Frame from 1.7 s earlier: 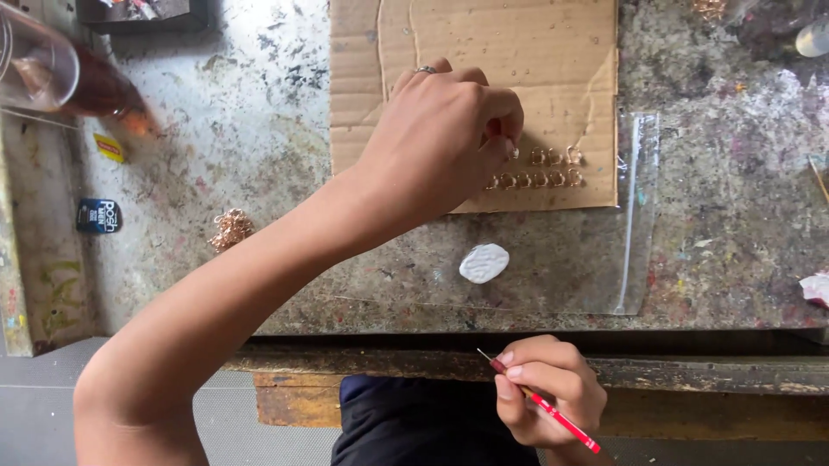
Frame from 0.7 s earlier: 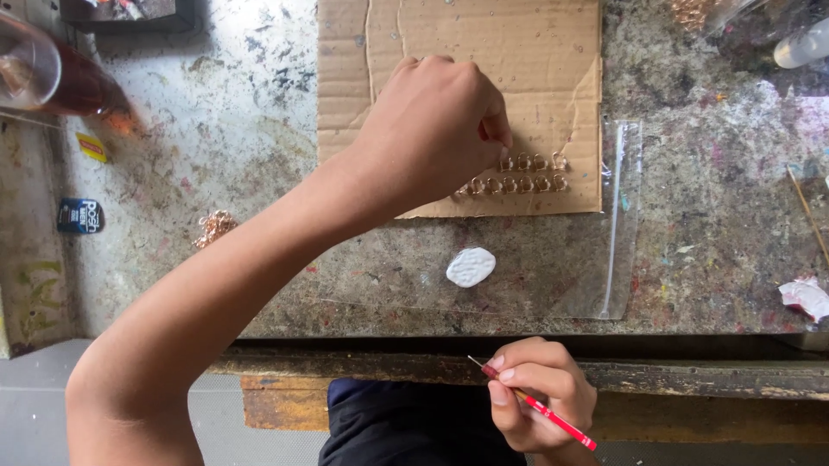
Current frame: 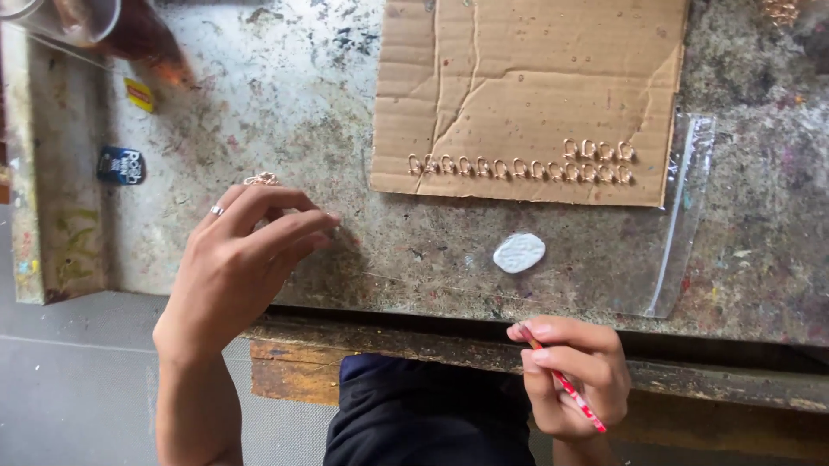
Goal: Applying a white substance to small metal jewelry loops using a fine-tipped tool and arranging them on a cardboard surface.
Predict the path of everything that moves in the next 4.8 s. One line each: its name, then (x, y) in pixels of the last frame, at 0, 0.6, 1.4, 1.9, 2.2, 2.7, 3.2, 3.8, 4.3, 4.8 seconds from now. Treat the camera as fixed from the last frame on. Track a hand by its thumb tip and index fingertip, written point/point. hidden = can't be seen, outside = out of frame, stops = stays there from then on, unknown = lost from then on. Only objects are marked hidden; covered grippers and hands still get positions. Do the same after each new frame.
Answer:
red fine-tipped applicator tool: (561, 378) (583, 328) (581, 329) (577, 330) (575, 330) (524, 361) (498, 357) stops
small rose-gold jewelry loop: hidden hidden (441, 335) (434, 322) (436, 320) (433, 308) stops
left hand: (322, 238)/(328, 216) (336, 294)/(350, 290) (435, 332)/(430, 338) (424, 321)/(422, 320) (423, 317)/(421, 316) (421, 308)/(417, 304) stops
right hand: (533, 352)/(538, 356) (561, 292)/(569, 308) (559, 301)/(571, 315) (557, 301)/(569, 318) (553, 304)/(567, 318) (488, 340)/(496, 347) (460, 322)/(466, 335) stops

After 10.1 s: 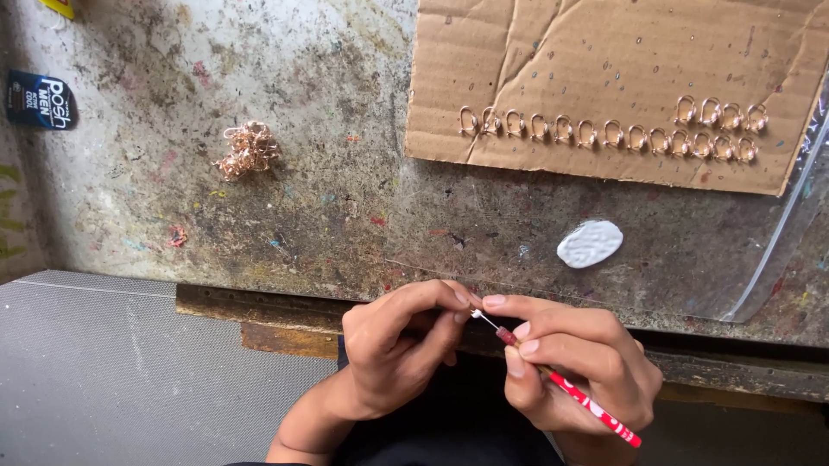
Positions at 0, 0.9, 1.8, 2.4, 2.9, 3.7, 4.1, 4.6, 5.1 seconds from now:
red fine-tipped applicator tool: (565, 384) (565, 385) (562, 383) (561, 384) (563, 385) (562, 387) (564, 384) (574, 382) (660, 350)
right hand: (514, 346)/(527, 347) (514, 347)/(528, 348) (513, 344)/(523, 347) (512, 344)/(523, 350) (515, 344)/(526, 347) (514, 349)/(524, 350) (516, 343)/(527, 346) (524, 344)/(546, 349) (616, 293)/(625, 310)

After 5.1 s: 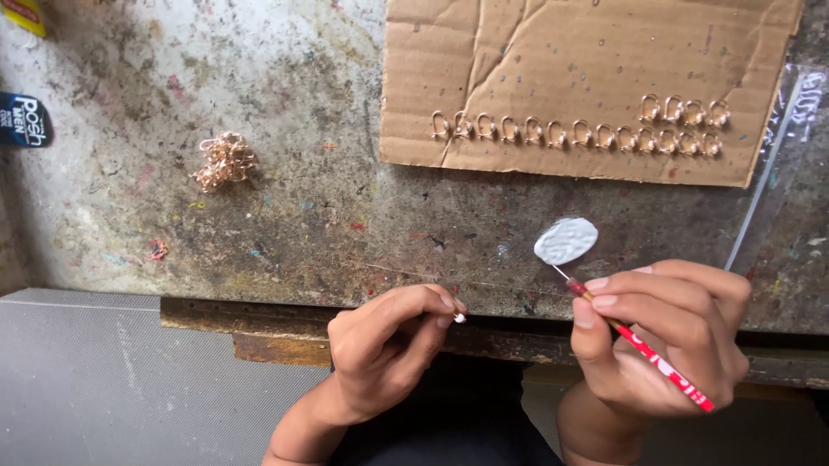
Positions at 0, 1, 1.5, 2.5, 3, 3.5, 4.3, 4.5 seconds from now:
red fine-tipped applicator tool: (636, 342) (562, 378) (547, 373) (538, 380) (541, 383) stops
right hand: (592, 287)/(603, 304) (505, 345)/(520, 354) (492, 335)/(502, 340) (486, 340)/(498, 346) (486, 343)/(499, 349) stops

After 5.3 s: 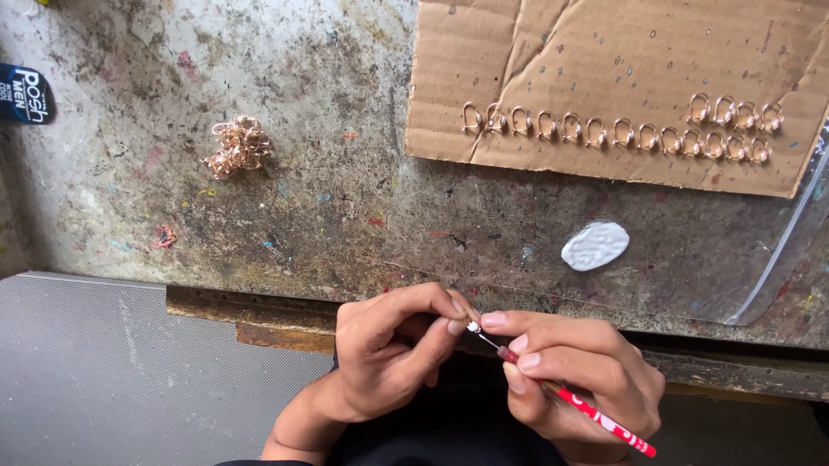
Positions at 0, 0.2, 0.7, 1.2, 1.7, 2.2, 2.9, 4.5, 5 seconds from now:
red fine-tipped applicator tool: (571, 397) (570, 396) (570, 398) (582, 411) (647, 436) (649, 420) (668, 431) outside outside
small rose-gold jewelry loop: (473, 326) (473, 325) (474, 325) (477, 324) (480, 356) (563, 253) (689, 95) (683, 115) (683, 115)
left hand: (457, 320)/(455, 314) (457, 320)/(454, 314) (457, 318)/(454, 313) (460, 318)/(464, 315) (467, 348)/(464, 347) (670, 68)/(662, 99) (674, 72)/(683, 83) (335, 315)/(349, 305) (278, 341)/(294, 325)
right hand: (511, 360)/(527, 360) (508, 358)/(526, 360) (508, 359)/(525, 361) (530, 379)/(548, 375) (603, 398)/(617, 396) (603, 374)/(611, 378) (620, 392)/(627, 391) outside unknown

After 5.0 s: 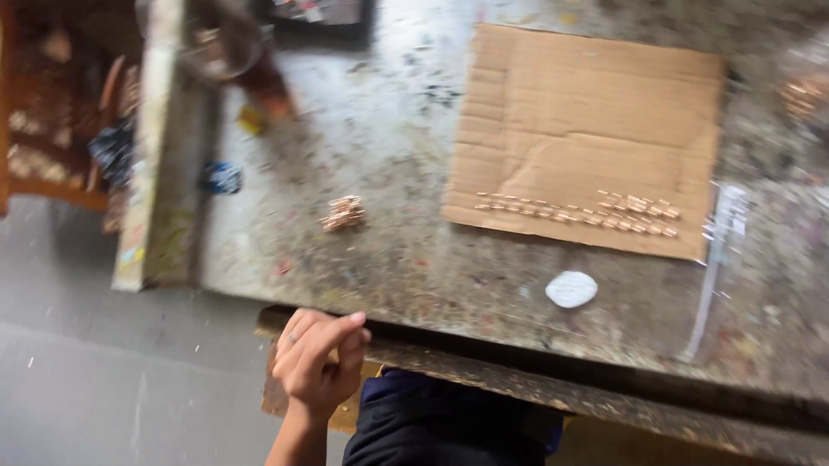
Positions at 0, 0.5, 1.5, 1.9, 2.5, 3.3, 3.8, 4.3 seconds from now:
red fine-tipped applicator tool: outside (719, 421) outside hidden hidden hidden hidden hidden
small rose-gold jewelry loop: hidden hidden hidden hidden (411, 322) (410, 327) (424, 349) (431, 348)
left hand: (350, 326)/(362, 316) (348, 237)/(333, 211) (368, 277)/(363, 279) (381, 282)/(370, 277) (408, 326)/(401, 313) (410, 340)/(402, 333) (419, 355)/(414, 346) (429, 352)/(422, 349)

